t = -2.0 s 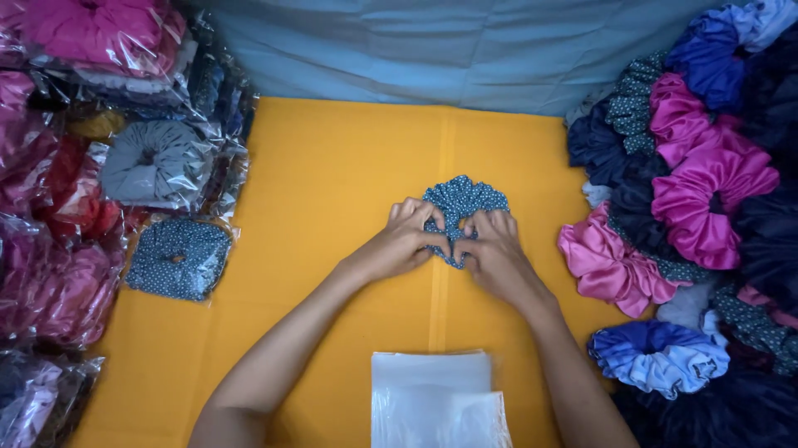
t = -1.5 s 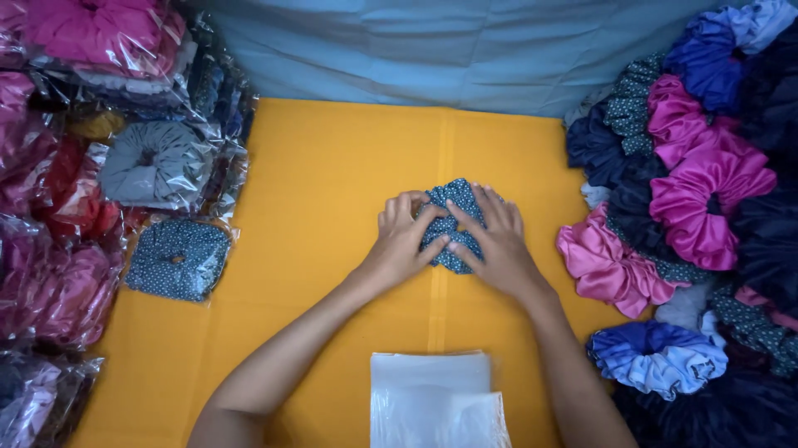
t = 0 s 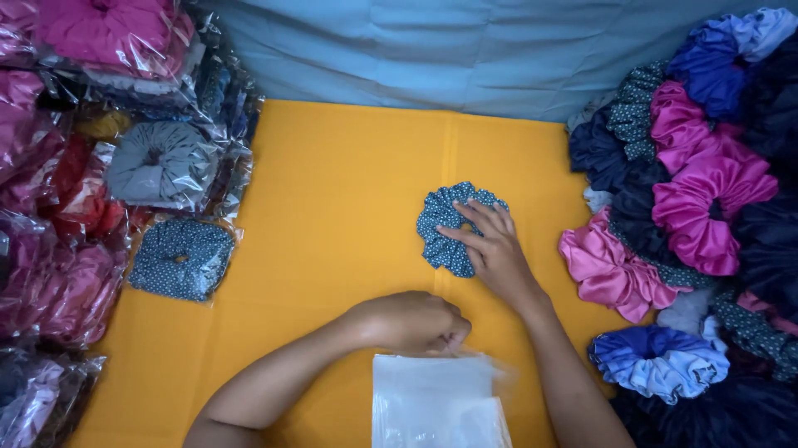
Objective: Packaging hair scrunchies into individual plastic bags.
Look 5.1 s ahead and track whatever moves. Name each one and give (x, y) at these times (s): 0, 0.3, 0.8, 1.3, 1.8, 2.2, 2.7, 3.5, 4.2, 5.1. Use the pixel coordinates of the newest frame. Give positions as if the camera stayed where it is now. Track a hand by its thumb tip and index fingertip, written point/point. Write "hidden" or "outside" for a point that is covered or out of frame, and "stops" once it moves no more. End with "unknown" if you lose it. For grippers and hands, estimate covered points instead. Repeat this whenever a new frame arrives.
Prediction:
teal polka-dot scrunchie: (460, 228) (458, 230) (475, 232) (483, 227) (517, 219) (522, 223) (459, 257) (447, 263) (459, 240) (466, 233)
clear plastic bag: (439, 395) (436, 344) (429, 311) (425, 228) (442, 204) (441, 197) (442, 191) (437, 189) (440, 174) (454, 170)
left hand: (448, 346)/(441, 351) (436, 303)/(438, 298) (422, 261)/(429, 265) (404, 196)/(412, 197) (431, 190)/(440, 168) (448, 235)/(460, 220) (435, 224)/(432, 222) (441, 213)/(440, 209) (441, 209)/(443, 204) (432, 218)/(421, 198)
right hand: (471, 239)/(438, 234) (474, 243)/(443, 230) (485, 230)/(461, 213) (495, 224)/(474, 204) (540, 218)/(536, 200) (539, 217)/(538, 207) (467, 251)/(446, 243) (459, 256)/(435, 251) (470, 232)/(453, 217) (472, 227)/(481, 214)

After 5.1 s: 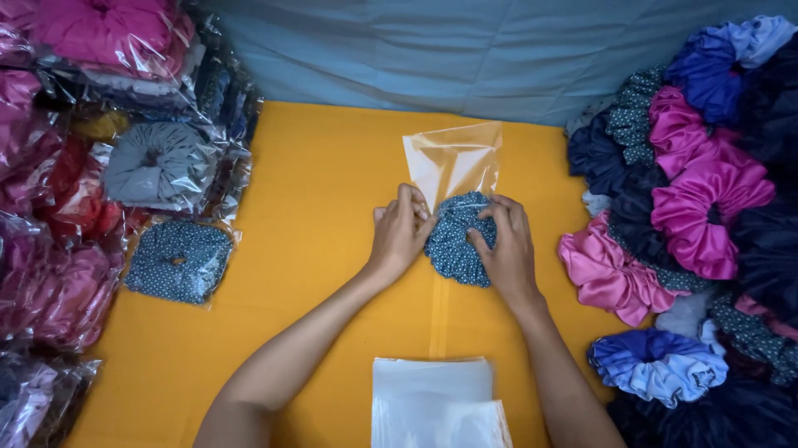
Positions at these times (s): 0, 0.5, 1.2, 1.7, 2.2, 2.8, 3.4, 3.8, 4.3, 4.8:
teal polka-dot scrunchie: (465, 238) (472, 231) (469, 212) (466, 211) (457, 201) (452, 196) (451, 194) (451, 192) (449, 189) (445, 182)
clear plastic bag: (454, 175) (458, 181) (452, 188) (448, 190) (445, 189) (448, 192) (447, 194) (450, 194) (447, 192) (446, 189)
left hand: (432, 222)/(421, 203) (429, 229)/(425, 211) (432, 231)/(429, 215) (427, 230)/(426, 210) (426, 228)/(424, 210) (425, 230)/(422, 210) (419, 230)/(421, 209) (447, 275)/(446, 260) (444, 276)/(450, 254) (442, 282)/(450, 249)
right hand: (471, 232)/(480, 219) (480, 225)/(500, 194) (475, 201)/(503, 192) (486, 217)/(497, 192) (474, 204)/(487, 185) (482, 203)/(496, 193) (453, 223)/(445, 192) (437, 219)/(437, 183) (431, 219)/(418, 191) (430, 208)/(414, 184)

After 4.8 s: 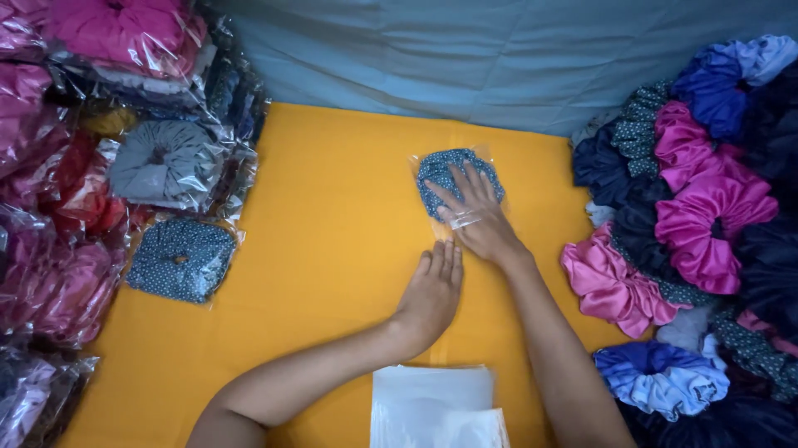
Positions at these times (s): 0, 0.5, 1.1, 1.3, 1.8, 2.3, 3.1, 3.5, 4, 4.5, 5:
teal polka-dot scrunchie: (458, 185) (463, 183) (467, 184) (467, 183) (466, 183) (466, 184) (475, 190) stops
clear plastic bag: (459, 193) (464, 192) (468, 193) (469, 193) (468, 194) (468, 195) (474, 203) (472, 202) (475, 198) stops
left hand: (451, 285)/(460, 252) (452, 284)/(461, 252) (453, 284)/(462, 255) (453, 283)/(462, 254) (451, 283)/(461, 257) (473, 258)/(460, 244) (486, 201)/(502, 183) (487, 221)/(509, 202) stops
right hand: (441, 211)/(426, 187) (446, 206)/(438, 172) (450, 218)/(439, 189) (446, 223)/(430, 194) (441, 217)/(431, 185) (434, 223)/(430, 186) (445, 253)/(457, 225) (444, 251)/(456, 222) (519, 214)/(520, 208) (525, 220)/(523, 204) (508, 236)/(506, 223)

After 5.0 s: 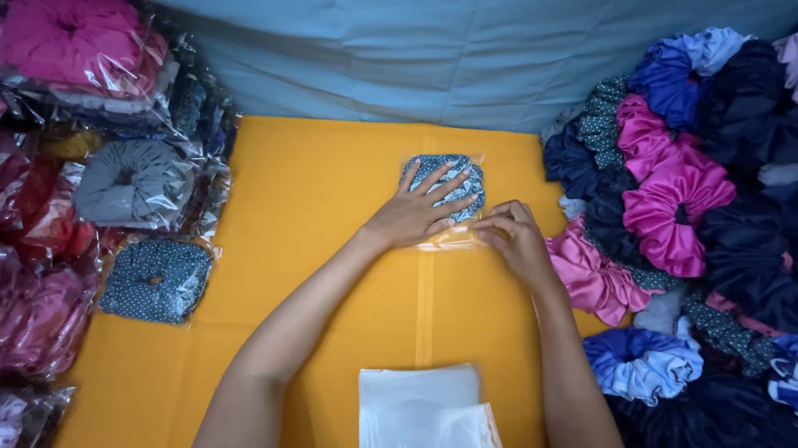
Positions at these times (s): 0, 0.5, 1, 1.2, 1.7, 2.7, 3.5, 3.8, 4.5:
teal polka-dot scrunchie: (443, 189) (444, 190) (444, 190) (445, 189) (447, 191) (449, 191) (448, 191) (446, 192) (447, 212)
left hand: (453, 222)/(473, 202) (454, 222)/(474, 202) (453, 224)/(475, 203) (450, 223)/(473, 203) (420, 234)/(426, 230) (417, 214)/(411, 212) (412, 211)/(419, 201) (409, 220)/(416, 196) (419, 194)/(410, 191)
right hand: (478, 237)/(475, 225) (479, 232)/(472, 221) (484, 221)/(483, 220) (486, 221)/(483, 220) (488, 218)/(486, 215) (493, 218)/(506, 210) (483, 242)/(476, 209) (484, 238)/(475, 206) (483, 189)/(482, 191)

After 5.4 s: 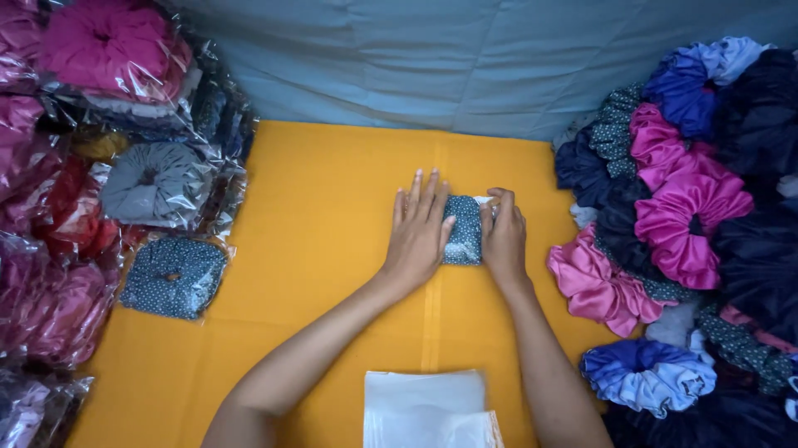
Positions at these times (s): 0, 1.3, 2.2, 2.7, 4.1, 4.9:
right hand: (483, 206)/(489, 190) (456, 228)/(460, 194) stops

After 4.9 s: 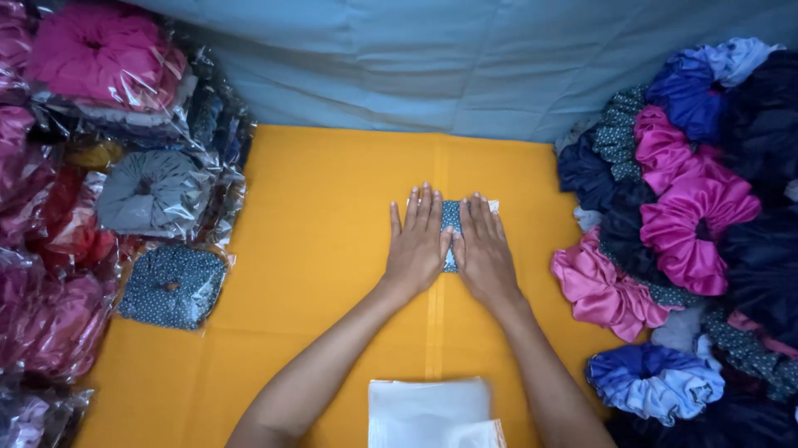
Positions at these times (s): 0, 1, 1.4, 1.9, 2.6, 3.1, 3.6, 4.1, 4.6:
teal polka-dot scrunchie: (450, 235) (451, 241) (448, 257) (376, 274) (157, 319) (125, 308) (117, 305) (115, 307) (130, 296)
clear plastic bag: (450, 235) (451, 241) (448, 257) (376, 274) (157, 319) (125, 308) (117, 305) (115, 307) (131, 296)
left hand: (451, 228)/(438, 195) (432, 235)/(418, 200) (428, 254)/(407, 230) (351, 264)/(324, 231) (137, 298)/(123, 286) (98, 291)/(97, 287) (140, 305)/(120, 279) (146, 306)/(123, 279) (194, 310)/(190, 297)
right hand: (457, 237)/(462, 203) (474, 247)/(478, 201) (469, 258)/(474, 219) (413, 264)/(418, 231) (206, 316)/(214, 281) (167, 308)/(182, 278) (177, 293)/(191, 271) (178, 301)/(191, 269) (375, 423)/(335, 433)

